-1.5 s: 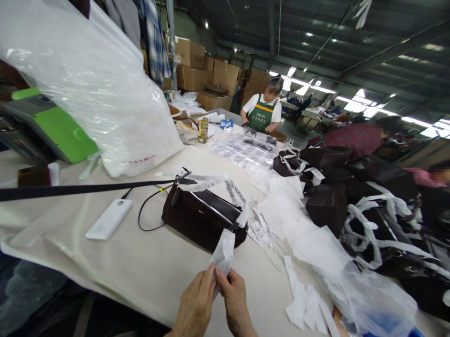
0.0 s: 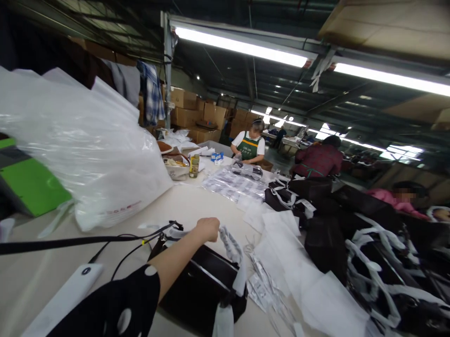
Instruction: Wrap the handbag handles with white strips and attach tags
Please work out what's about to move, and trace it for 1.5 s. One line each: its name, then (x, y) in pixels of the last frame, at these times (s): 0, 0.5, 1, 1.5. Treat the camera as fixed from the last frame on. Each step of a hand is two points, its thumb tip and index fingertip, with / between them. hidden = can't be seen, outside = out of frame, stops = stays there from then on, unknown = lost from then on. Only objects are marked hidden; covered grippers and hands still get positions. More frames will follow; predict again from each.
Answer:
dark handbag with white-wrapped handles: (200, 286) (214, 256) (216, 266) (215, 287)
left hand: (227, 230)/(224, 222) (237, 189)/(235, 188) (244, 205)/(240, 206) (239, 213)/(234, 208)

